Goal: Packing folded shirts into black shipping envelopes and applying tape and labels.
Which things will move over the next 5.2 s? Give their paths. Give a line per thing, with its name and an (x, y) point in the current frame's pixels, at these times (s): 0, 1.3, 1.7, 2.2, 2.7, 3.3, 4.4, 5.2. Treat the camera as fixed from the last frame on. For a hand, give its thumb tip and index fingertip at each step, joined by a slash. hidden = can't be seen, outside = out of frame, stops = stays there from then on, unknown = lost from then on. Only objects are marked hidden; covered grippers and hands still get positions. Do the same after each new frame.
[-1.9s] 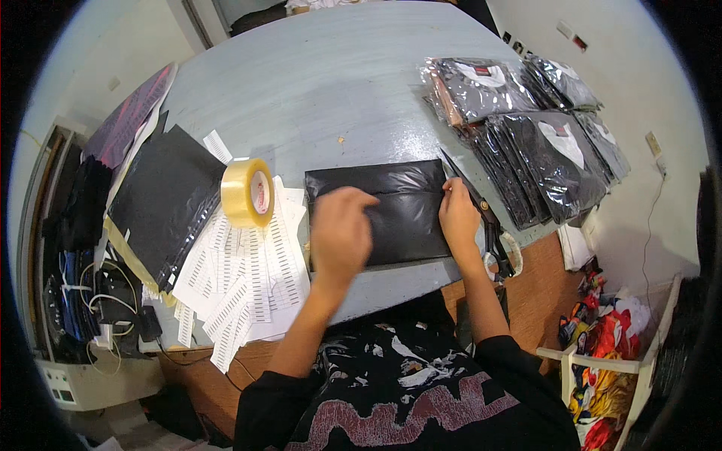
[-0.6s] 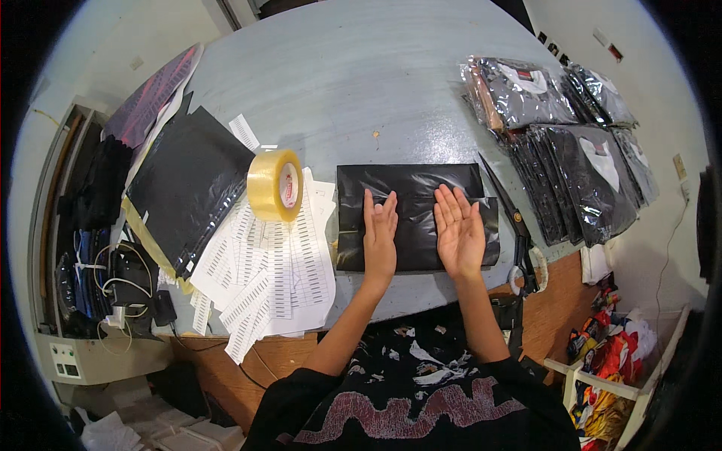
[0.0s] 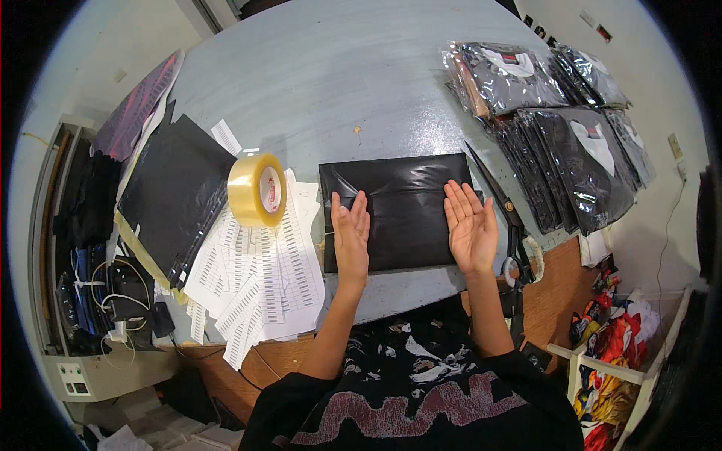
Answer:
left hand: (337, 209)/(335, 192) (381, 209)/(380, 188) (391, 200)/(402, 183) (393, 196)/(402, 183) (392, 195)/(404, 185) (395, 199)/(402, 184) (320, 225)/(332, 206) (284, 264)/(260, 261)
right hand: (492, 198)/(463, 184) (424, 200)/(415, 180) (409, 196)/(403, 179) (411, 192)/(402, 180) (411, 190)/(401, 178) (411, 191)/(403, 175) (454, 231)/(458, 204) (518, 262)/(520, 250)

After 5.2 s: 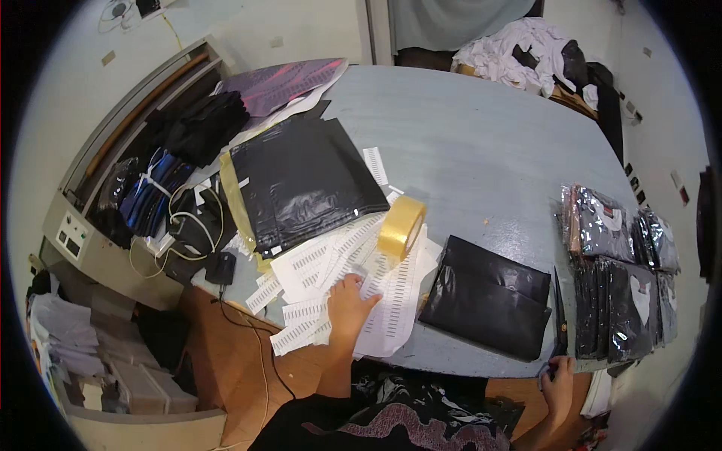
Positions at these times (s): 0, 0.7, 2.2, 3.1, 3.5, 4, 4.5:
large black scissors: (561, 327) (556, 331) (560, 330) (435, 344) (426, 345) stops
strip of printed paper labels: (322, 307) (332, 290) (453, 296) (396, 279) (378, 279) stops
left hand: (373, 293)/(354, 281) (328, 282)/(344, 274) (448, 297)/(457, 278) (412, 282)/(414, 270) (396, 280)/(401, 273) (401, 280)/(404, 273) (408, 285)/(407, 277)
right hand: (547, 374)/(553, 364) (544, 373)/(560, 359) (547, 358)/(532, 359) (421, 402)/(433, 386) (419, 402)/(428, 385) (419, 396)/(419, 386) (420, 396)/(419, 387)

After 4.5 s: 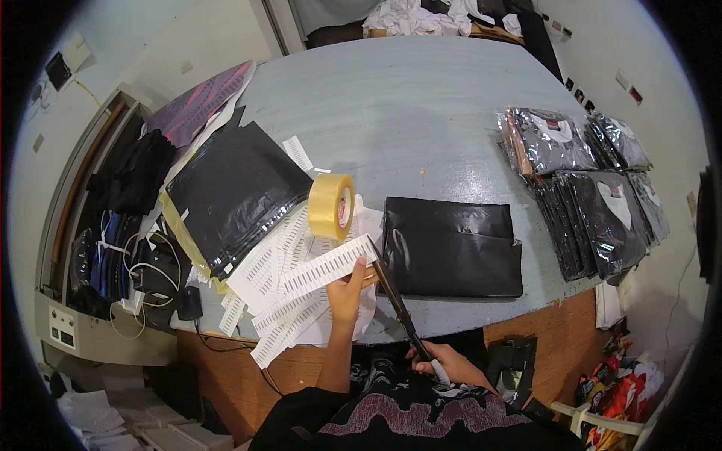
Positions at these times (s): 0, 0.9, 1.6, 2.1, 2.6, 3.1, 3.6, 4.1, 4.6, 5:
large black scissors: (400, 311) (410, 317) (411, 317) (410, 318) (410, 317) (410, 315) (411, 310) (525, 258) (538, 265) (540, 266)
strip of printed paper labels: (327, 267) (338, 279) (332, 278) (331, 279) (329, 278) (326, 278) (284, 311) stops
small white paper label: hidden hidden hidden hidden hidden hidden (356, 282) (373, 268) (391, 276) (425, 319)
left hand: (361, 261)/(359, 252) (372, 274)/(373, 264) (372, 271)/(375, 264) (370, 273)/(372, 265) (369, 271)/(372, 264) (368, 272)/(371, 265) (343, 277)/(352, 274) (379, 267)/(371, 261) (382, 276)/(378, 276) (421, 313)/(420, 314)
right hand: (413, 367)/(412, 357) (415, 368)/(422, 359) (415, 369)/(424, 358) (414, 368)/(424, 358) (414, 368)/(425, 357) (413, 363)/(424, 356) (416, 368)/(427, 357) (512, 306)/(525, 300) (543, 283)/(549, 270) (436, 307)/(424, 287)

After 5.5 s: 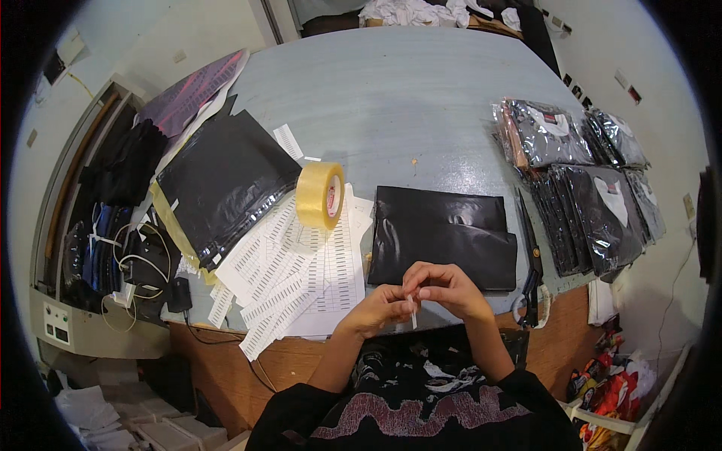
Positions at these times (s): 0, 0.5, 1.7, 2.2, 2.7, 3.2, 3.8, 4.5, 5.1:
roll of clear packing tape: (320, 195) (320, 195) (320, 195) (320, 195) (322, 191) (311, 204) (363, 298) (344, 299) (345, 303)
small white paper label: (413, 313) (407, 307) (388, 296) (396, 286) (457, 257) (450, 269) (376, 359) (357, 349) (360, 354)
left hand: (411, 306)/(415, 305) (406, 315)/(409, 308) (401, 309)/(396, 293) (395, 291)/(407, 282) (333, 184)/(340, 183) (264, 217)/(295, 185) (293, 324)/(363, 283) (319, 312)/(312, 279) (331, 308)/(329, 296)
right hand: (420, 300)/(410, 291) (422, 311)/(427, 300) (430, 313)/(441, 294) (411, 293)/(410, 287) (477, 255)/(473, 261) (468, 264)/(461, 268) (388, 356)/(386, 350) (368, 348)/(365, 341) (370, 353)/(368, 347)

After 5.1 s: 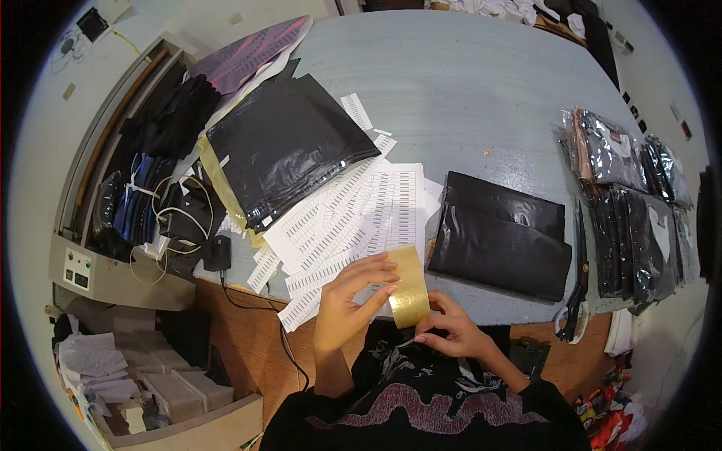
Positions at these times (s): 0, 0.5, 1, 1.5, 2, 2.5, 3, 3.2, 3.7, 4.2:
roll of clear packing tape: (407, 286) (413, 291) (407, 298) (417, 313) (418, 313) (415, 315) (399, 306) (392, 289) (407, 295) (399, 298)
small white paper label: (408, 341) hidden hidden hidden hidden hidden hidden hidden (486, 302) (418, 302)
left hand: (392, 289)/(392, 277) (399, 286)/(387, 261) (371, 250)/(340, 240) (394, 260)/(381, 241) (405, 263)/(400, 237) (403, 271)/(411, 257) (372, 267)/(398, 251) (370, 256)/(392, 236) (401, 280)/(415, 257) (405, 287)/(415, 259)
right hand: (418, 341)/(418, 334) (422, 346)/(421, 336) (423, 350)/(419, 342) (429, 366)/(423, 360) (428, 367)/(421, 359) (429, 366)/(422, 359) (428, 349)/(427, 340) (420, 336)/(421, 327) (497, 295)/(496, 301) (434, 292)/(438, 296)

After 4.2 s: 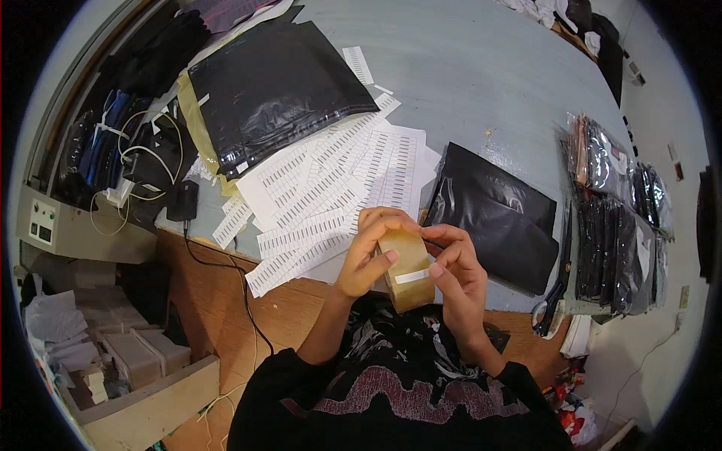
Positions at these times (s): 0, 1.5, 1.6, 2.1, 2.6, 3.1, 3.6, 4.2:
roll of clear packing tape: (407, 271) (409, 272) (408, 273) (407, 274) (406, 273) (389, 236) (365, 220) (389, 222)
small white paper label: (413, 276) (408, 270) (407, 271) (405, 270) (404, 269) (354, 212) (314, 211) (349, 239)
left hand: (398, 257)/(411, 228) (401, 261)/(414, 233) (400, 260)/(414, 233) (400, 261)/(414, 234) (400, 260)/(413, 232) (337, 212)/(345, 202) (298, 215)/(311, 224) (334, 246)/(332, 229)
right hand: (431, 267)/(434, 271) (424, 265)/(432, 269) (422, 266)/(432, 269) (421, 265)/(430, 267) (427, 259)/(435, 258) (550, 263)/(551, 260) (548, 303)/(564, 293) (546, 311)/(543, 313)

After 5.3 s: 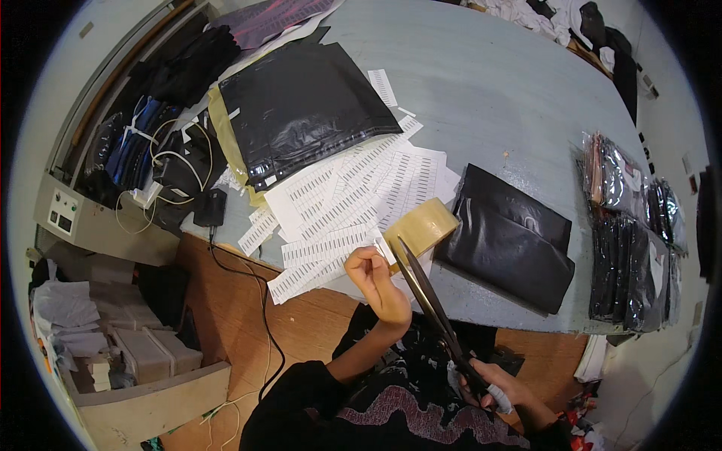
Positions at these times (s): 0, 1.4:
large black scissors: (440, 321) (426, 319)
right hand: (476, 405)/(463, 382) (439, 386)/(449, 363)

